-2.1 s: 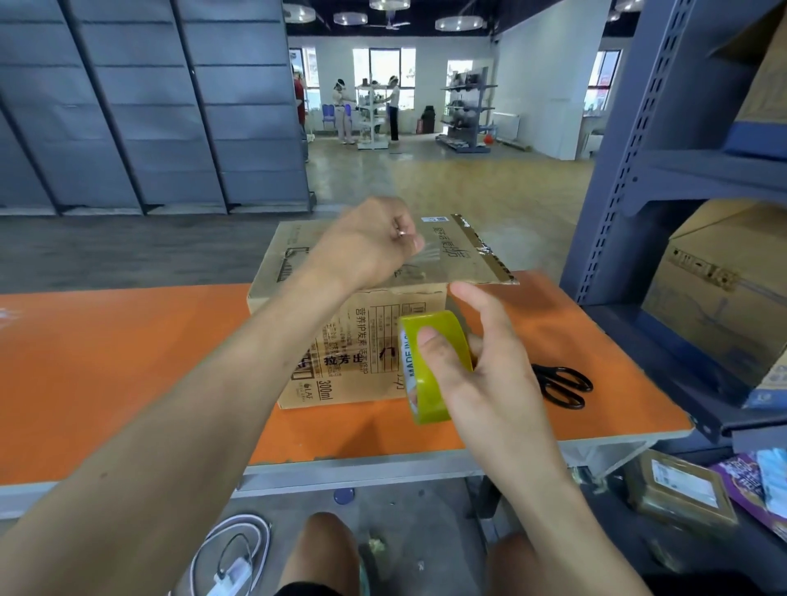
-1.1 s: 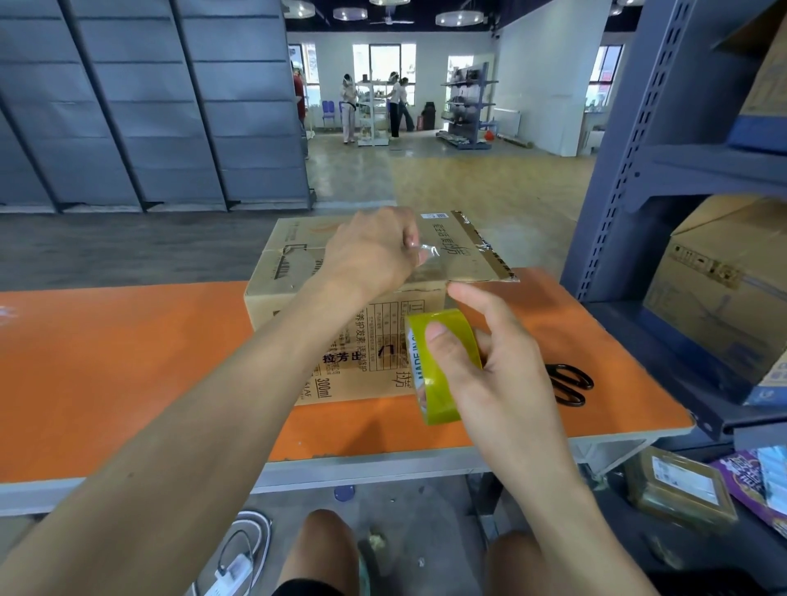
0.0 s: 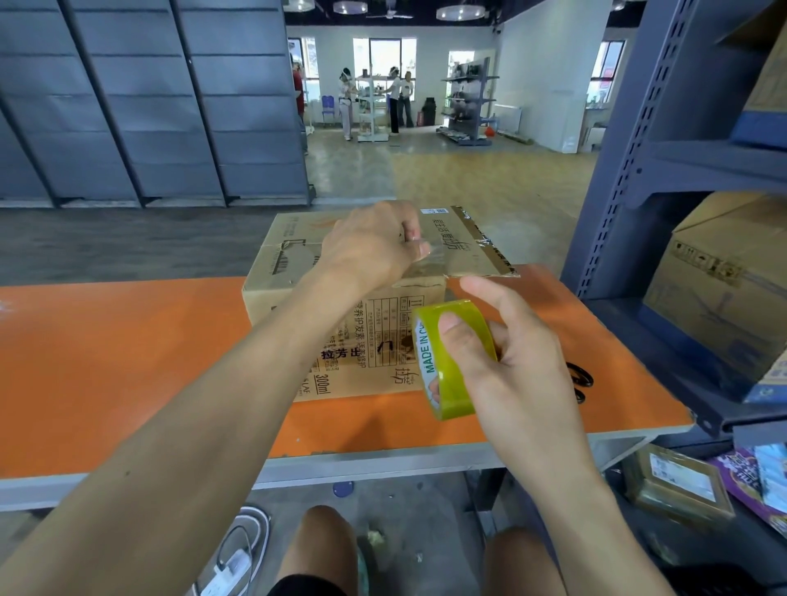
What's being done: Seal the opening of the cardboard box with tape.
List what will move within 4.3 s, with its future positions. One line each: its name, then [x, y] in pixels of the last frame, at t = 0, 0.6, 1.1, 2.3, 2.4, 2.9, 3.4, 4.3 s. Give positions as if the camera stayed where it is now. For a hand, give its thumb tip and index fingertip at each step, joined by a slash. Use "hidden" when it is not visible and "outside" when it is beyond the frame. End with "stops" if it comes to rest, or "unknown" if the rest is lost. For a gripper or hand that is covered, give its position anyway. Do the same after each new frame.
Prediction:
yellow packing tape roll: [453, 360] [451, 365] [446, 373] [440, 369] [441, 368] [441, 374] [433, 398] [434, 398]
left hand: [429, 240]/[412, 245] [430, 253]/[405, 240] [414, 251]/[435, 232] [438, 284]/[441, 252] [438, 289]/[441, 249] [441, 289]/[440, 241] [439, 306]/[444, 238] [436, 304]/[427, 239]
right hand: [450, 317]/[457, 271] [449, 330]/[453, 285] [446, 343]/[450, 306] [433, 357]/[446, 314] [433, 351]/[446, 312] [439, 331]/[440, 320] [436, 354]/[436, 340] [439, 357]/[453, 330]

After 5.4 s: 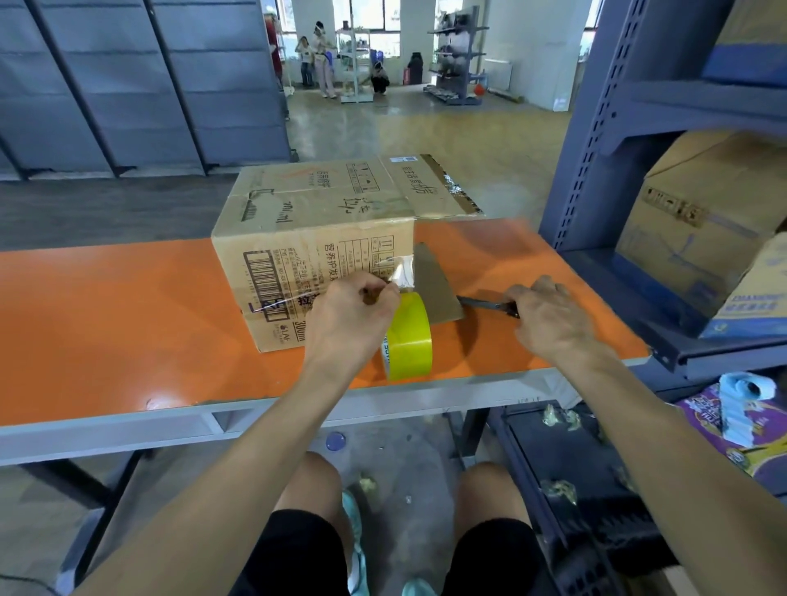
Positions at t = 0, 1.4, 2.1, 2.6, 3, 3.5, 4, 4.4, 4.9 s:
black-handled scissors: [507, 307] [513, 327] [503, 352] [518, 301] [497, 276] [488, 264] [488, 263] [499, 311] [497, 323]
left hand: [390, 281]/[393, 291] [407, 282]/[409, 289] [407, 279]/[409, 291] [410, 278]/[409, 283] [407, 274]/[411, 281] [407, 278]/[412, 291] [403, 273]/[405, 302] [404, 274]/[406, 297] [405, 274]/[407, 289]
right hand: [528, 322]/[511, 301] [555, 327]/[526, 320] [540, 350]/[502, 338] [548, 309]/[516, 299] [517, 298]/[487, 281] [504, 287]/[476, 272] [507, 281]/[477, 267] [520, 321]/[511, 309] [441, 258]/[431, 259]

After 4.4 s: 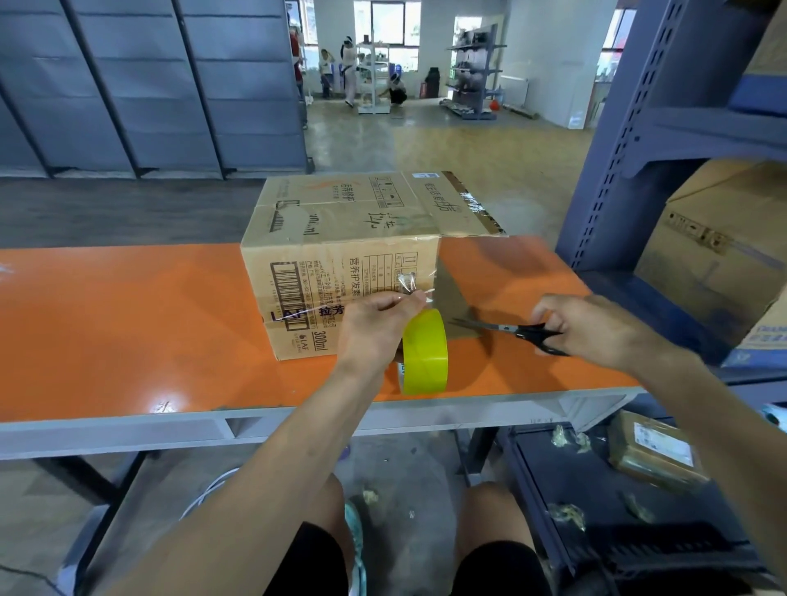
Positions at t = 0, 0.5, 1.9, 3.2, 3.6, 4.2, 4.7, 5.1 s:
yellow packing tape roll: [423, 351] [423, 353] [398, 367] [409, 320] [399, 298] [392, 301] stops
left hand: [424, 290]/[426, 313] [425, 290]/[426, 305] [404, 303]/[413, 317] [406, 204]/[406, 218] [394, 186]/[377, 221] [383, 197]/[364, 236] [367, 202]/[359, 159] [393, 230]/[402, 223]
right hand: [538, 342]/[529, 329] [464, 277]/[453, 277] [395, 280]/[420, 228] [389, 266]/[389, 269] [396, 265]/[414, 228] [387, 262]/[398, 230] [388, 272]/[398, 240] [389, 271]/[396, 239]

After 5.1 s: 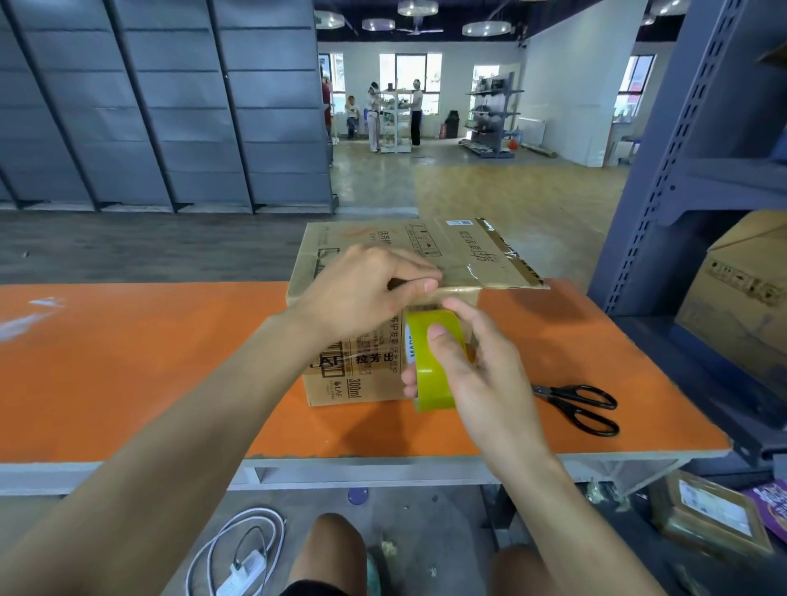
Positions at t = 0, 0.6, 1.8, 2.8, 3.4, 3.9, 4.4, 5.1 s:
yellow packing tape roll: [437, 359] [440, 360] [437, 391] [424, 387] [429, 389] [421, 392] [424, 391] [406, 410]
black-handled scissors: [555, 398] [555, 398] [541, 394] [568, 374] [545, 352] [524, 337] [529, 339] [528, 406]
left hand: [434, 282]/[442, 274] [437, 284]/[447, 257] [432, 326]/[433, 353] [429, 324]/[429, 333] [431, 323]/[430, 342] [431, 328]/[430, 345] [430, 326]/[429, 346] [414, 347]/[418, 361]
right hand: [433, 325]/[438, 292] [432, 325]/[443, 298] [576, 407]/[535, 382] [589, 386]/[555, 367] [547, 375]/[527, 345] [535, 361]/[507, 328] [546, 365]/[520, 337] [550, 393]/[535, 384]

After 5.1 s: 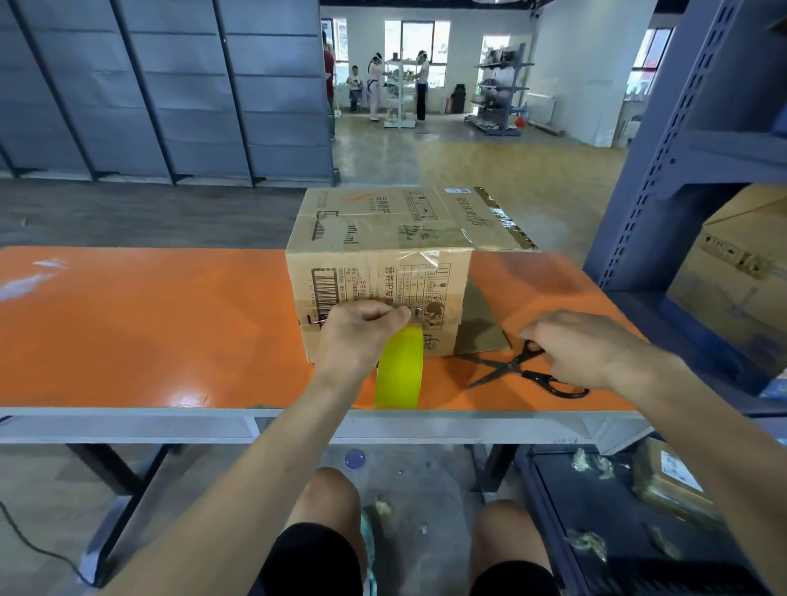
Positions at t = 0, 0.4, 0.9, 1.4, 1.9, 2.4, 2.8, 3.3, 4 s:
yellow packing tape roll: [400, 366] [400, 353] [394, 354] [392, 361] [389, 367] [377, 374] [377, 340] [399, 342] [399, 318]
black-handled scissors: [516, 366] [496, 357] stops
left hand: [410, 307]/[412, 320] [411, 287]/[411, 302] [410, 301]/[410, 307] [409, 310]/[409, 316] [409, 318]/[407, 325] [391, 323]/[397, 326] [371, 279]/[375, 287] [407, 236]/[408, 242] [379, 206]/[390, 210]
right hand: [539, 357]/[525, 349] [430, 251]/[425, 256] [414, 247]/[417, 243] [440, 249]/[432, 239] [418, 280]/[435, 245] [399, 301]/[427, 240] [404, 285]/[394, 279] [387, 287]/[380, 285] [395, 263]/[390, 260]

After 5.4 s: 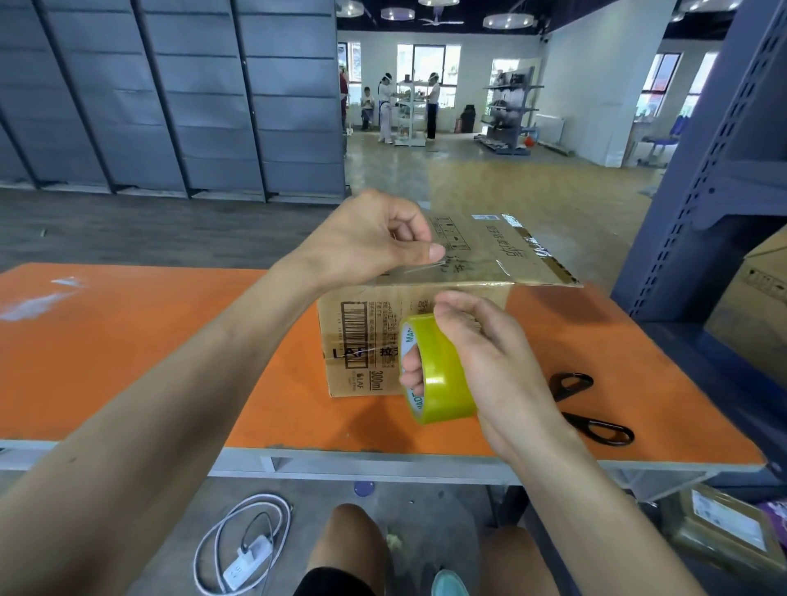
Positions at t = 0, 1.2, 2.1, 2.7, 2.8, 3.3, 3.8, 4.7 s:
yellow packing tape roll: [438, 367] [427, 370] [419, 388] [424, 382] [424, 381] [429, 384] [425, 384] [422, 385]
black-handled scissors: [568, 410] [568, 410] [568, 410] [568, 410] [568, 410] [549, 412] [549, 422] [520, 334]
left hand: [445, 252]/[428, 253] [425, 259]/[417, 246] [432, 288]/[434, 273] [425, 312]/[430, 265] [416, 303]/[418, 262] [432, 336]/[400, 323] [423, 326]/[416, 330] [418, 324]/[420, 336]
right hand: [436, 303]/[430, 297] [421, 315]/[429, 309] [426, 328]/[431, 331] [440, 330]/[440, 320] [457, 329]/[445, 329] [592, 423]/[543, 390] [585, 429]/[549, 411] [542, 349]/[509, 329]

